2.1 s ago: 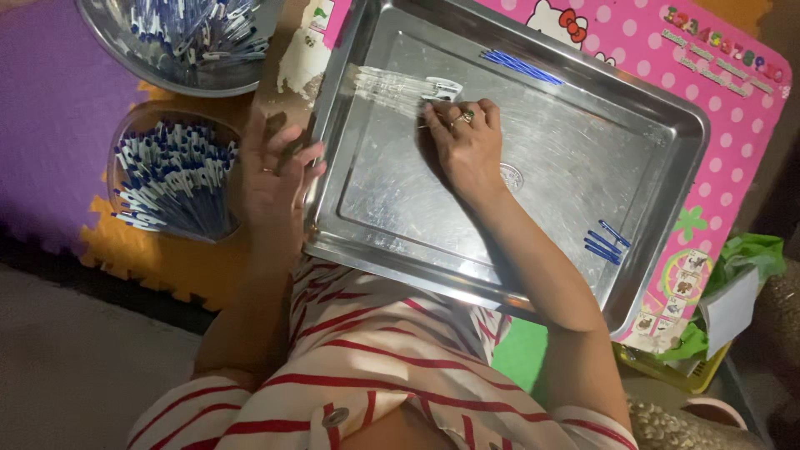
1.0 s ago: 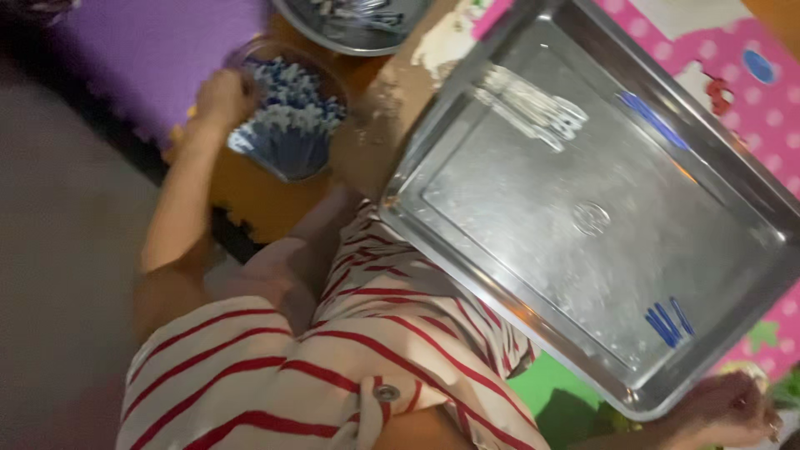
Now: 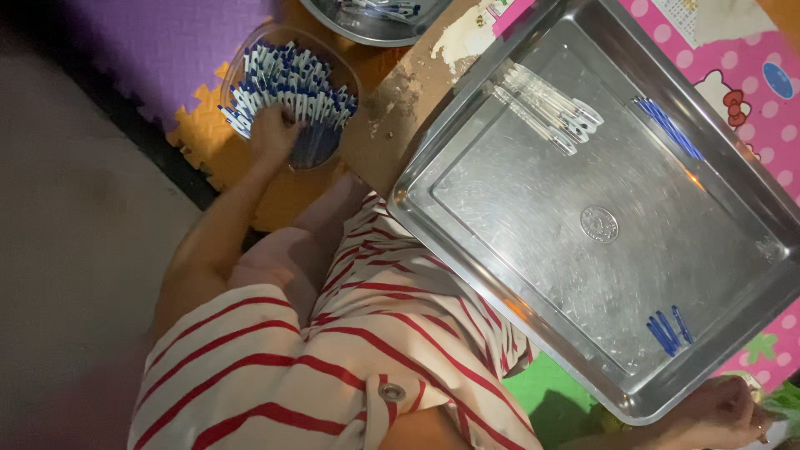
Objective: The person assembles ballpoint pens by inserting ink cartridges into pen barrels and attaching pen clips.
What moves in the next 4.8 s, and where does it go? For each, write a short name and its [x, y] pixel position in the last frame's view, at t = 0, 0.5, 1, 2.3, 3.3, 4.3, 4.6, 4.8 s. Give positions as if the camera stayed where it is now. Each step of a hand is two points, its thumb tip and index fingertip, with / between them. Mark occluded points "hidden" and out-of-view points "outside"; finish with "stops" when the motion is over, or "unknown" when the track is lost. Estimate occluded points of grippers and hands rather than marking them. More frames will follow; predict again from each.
clear pen barrel with white clip: [288, 115] [265, 20] [624, 183] [611, 211] [589, 305] [607, 308] stops
thin blue ink refill: hidden hidden hidden [743, 297] [667, 428] [604, 414] [602, 413] [598, 410]
blue pen push button: hidden outside [719, 129] [691, 171] [663, 287] [657, 288] [650, 294] [647, 301]
left hand: [305, 122]/[291, 121] [287, 32]/[274, 6] [635, 178]/[660, 151] [614, 196]/[647, 178] [589, 295]/[621, 284] [588, 307]/[623, 290] [594, 307]/[628, 286] [591, 312]/[621, 293]
right hand: [744, 389]/[725, 400] [744, 404]/[724, 402] [780, 411]/[783, 406] [710, 242]/[717, 225] [612, 333]/[616, 335] [577, 341]/[601, 339] [574, 346]/[602, 339] [566, 347]/[598, 340]

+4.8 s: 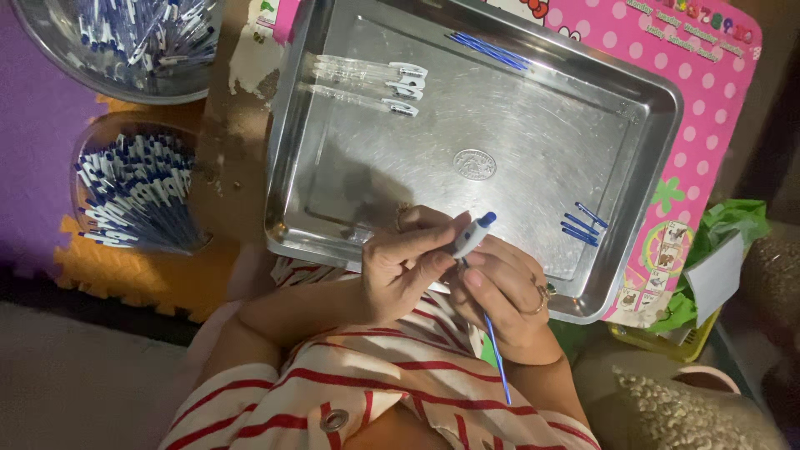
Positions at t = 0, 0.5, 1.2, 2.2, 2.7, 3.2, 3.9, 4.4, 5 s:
clear pen barrel with white clip: [461, 246] [470, 253] [463, 246] [458, 237] [458, 249] [458, 255] [443, 281] [433, 256] [384, 219]
thin blue ink refill: [492, 340] [517, 327] [540, 289] [535, 273] [581, 235] [548, 227] [535, 227] [508, 265] [532, 199]
blue pen push button: [486, 219] [504, 233] [510, 206] [505, 190] [517, 198] [516, 207] [489, 224] [474, 202] [374, 165]
left hand: [448, 254]/[461, 224] [469, 262]/[478, 233] [462, 262]/[468, 211] [457, 250]/[470, 212] [447, 256]/[486, 226] [441, 246]/[483, 231] [441, 278]/[483, 276] [430, 252]/[461, 243] [368, 173]/[417, 172]
right hand: [450, 294]/[464, 277] [478, 272]/[482, 279] [497, 264]/[512, 253] [495, 247]/[509, 238] [511, 204]/[531, 194] [513, 222]/[509, 198] [483, 234]/[474, 229] [476, 237]/[467, 216] [485, 214]/[480, 202]

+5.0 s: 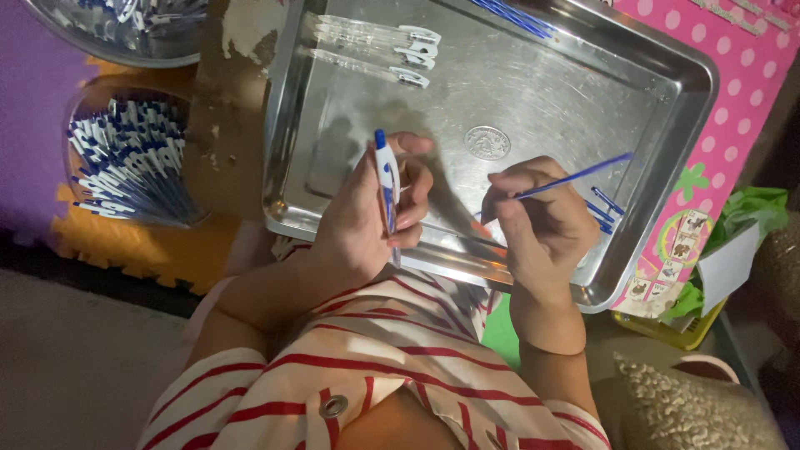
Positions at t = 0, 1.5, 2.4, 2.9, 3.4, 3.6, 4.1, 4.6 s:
clear pen barrel with white clip: [390, 200] [447, 242] [461, 228] [463, 239] [464, 237] [462, 235] [455, 225] [467, 229]
thin blue ink refill: [556, 184] [587, 219] [523, 326] [496, 334] [481, 335] [476, 324] [531, 282] [580, 127]
blue pen push button: [380, 139] [520, 189] [518, 171] [522, 185] [511, 183] [502, 184] [504, 168] [521, 180]
left hand: [373, 148]/[427, 148] [445, 229]/[494, 205] [448, 225]/[484, 188] [451, 234]/[489, 203] [445, 238]/[476, 203] [449, 239]/[476, 201] [441, 227]/[479, 199] [446, 224]/[494, 207]
right hand: [502, 199]/[496, 184] [549, 225]/[551, 199] [472, 270]/[480, 258] [467, 274]/[480, 274] [461, 271]/[472, 277] [457, 269]/[468, 274] [509, 269]/[515, 261] [525, 185]/[518, 158]

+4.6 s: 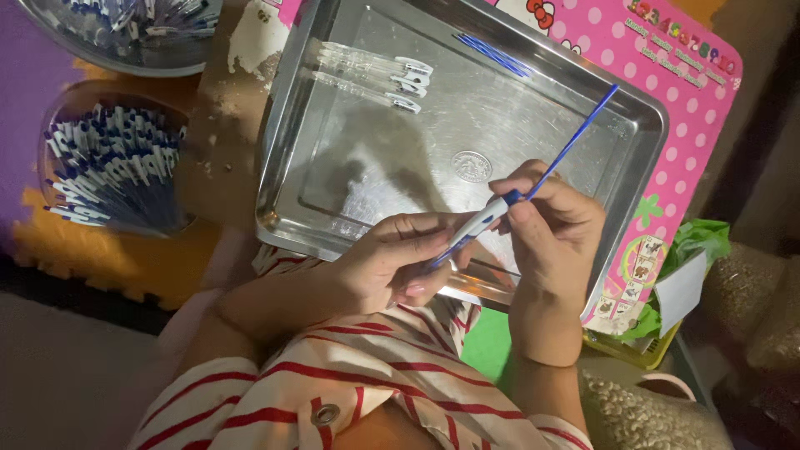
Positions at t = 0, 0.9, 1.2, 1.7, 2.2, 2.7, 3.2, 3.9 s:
clear pen barrel with white clip: [462, 240] [458, 244] [459, 243] [458, 245] [457, 245] [460, 252] [462, 252] [451, 223]
thin blue ink refill: [562, 154] [518, 323] [521, 323] [493, 335] [499, 329] [488, 340] [492, 342] [467, 306]
blue pen push button: [511, 198] [509, 193] [510, 195] [503, 195] [504, 191] [503, 204] [505, 204] [490, 177]
left hand: [444, 235]/[486, 222] [443, 241]/[475, 213] [444, 242]/[476, 215] [447, 245]/[474, 216] [446, 244]/[477, 216] [447, 252]/[475, 219] [446, 254]/[472, 222] [440, 234]/[463, 212]
right hand: [515, 202]/[509, 178] [468, 273]/[481, 273] [469, 275]/[483, 275] [462, 292]/[468, 282] [459, 289]/[473, 281] [459, 283]/[470, 291] [460, 285]/[473, 291] [447, 253]/[456, 260]

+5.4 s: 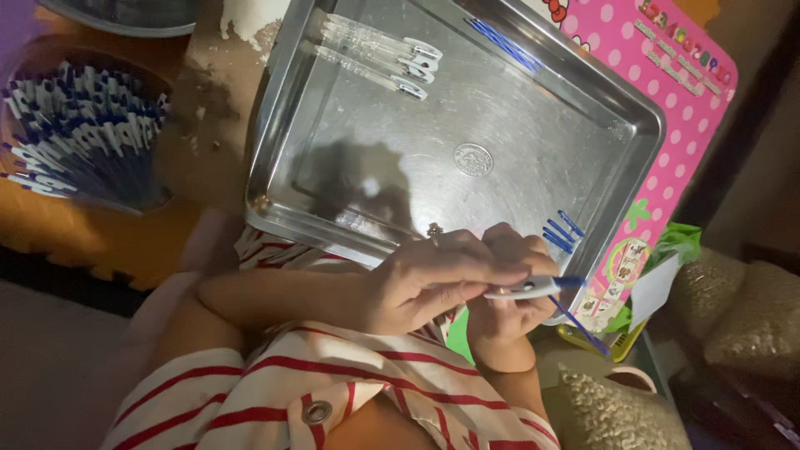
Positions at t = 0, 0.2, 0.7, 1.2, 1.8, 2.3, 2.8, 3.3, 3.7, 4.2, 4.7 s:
clear pen barrel with white clip: [500, 292] [479, 251] [476, 250] [474, 249] [468, 254] [465, 262] [456, 244] [479, 250] [471, 259] [443, 182] [408, 121]
thin blue ink refill: [572, 320] [585, 261] [607, 215] [595, 208] [610, 244] [658, 229] [609, 255] [577, 258] [517, 294] [470, 201] [516, 208]
blue pen push button: [569, 283] [547, 225] [528, 224] [524, 215] [535, 236] [552, 241] [569, 246] stops
left hand: [478, 277]/[518, 269] [461, 256]/[496, 232] [463, 246]/[484, 236] [459, 243]/[481, 232] [463, 263]/[481, 249] [461, 266]/[478, 257] [444, 247]/[463, 237] [459, 258]/[482, 240] [449, 268]/[467, 248] [448, 184]/[448, 190] [388, 105]/[410, 107]
right hand: [497, 282]/[501, 273] [537, 287]/[531, 226] [549, 209]/[540, 209] [523, 216]/[529, 208] [531, 236]/[531, 232] [591, 226]/[590, 212] [604, 250]/[616, 258] [577, 258]/[589, 258] [482, 264]/[499, 245] [448, 195]/[429, 190] [484, 207]/[475, 201]

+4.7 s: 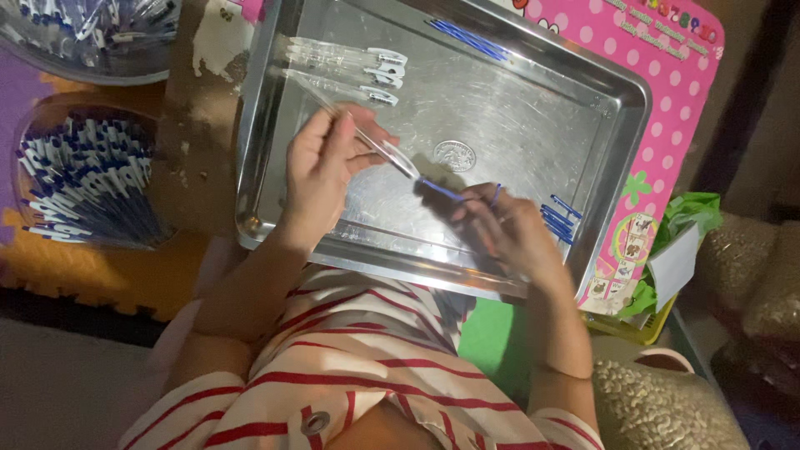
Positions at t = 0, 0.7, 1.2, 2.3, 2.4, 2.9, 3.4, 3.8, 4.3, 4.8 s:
clear pen barrel with white clip: [359, 131] [343, 118] [345, 114] [352, 121] [346, 112] [337, 95] [347, 98] stops
thin blue ink refill: [495, 200] [502, 99] [472, 192] [425, 169] [420, 153] [402, 114] [593, 94] [623, 128] [599, 160] [613, 212]
thin blue ink refill: [448, 193] [475, 41] stops
white and blue ballpoint pen: hidden hidden hidden hidden hidden hidden hidden hidden [107, 209] [303, 191]
left hand: [344, 118]/[369, 116] [327, 103]/[352, 100] [324, 105]/[347, 98] [334, 121]/[347, 107] [322, 145]/[333, 128] [212, 152]/[232, 127] [157, 210]/[139, 214] [158, 199]/[150, 212] [127, 207]/[126, 211] [293, 181]/[315, 153]
right hand: [463, 203]/[455, 198] [494, 94]/[483, 65] [445, 172]/[443, 171] [400, 146]/[401, 130] [395, 135]/[395, 122] [395, 111]/[406, 90] [589, 88]/[534, 108] [586, 125]/[572, 122] [564, 170]/[544, 157] [581, 228]/[557, 224]

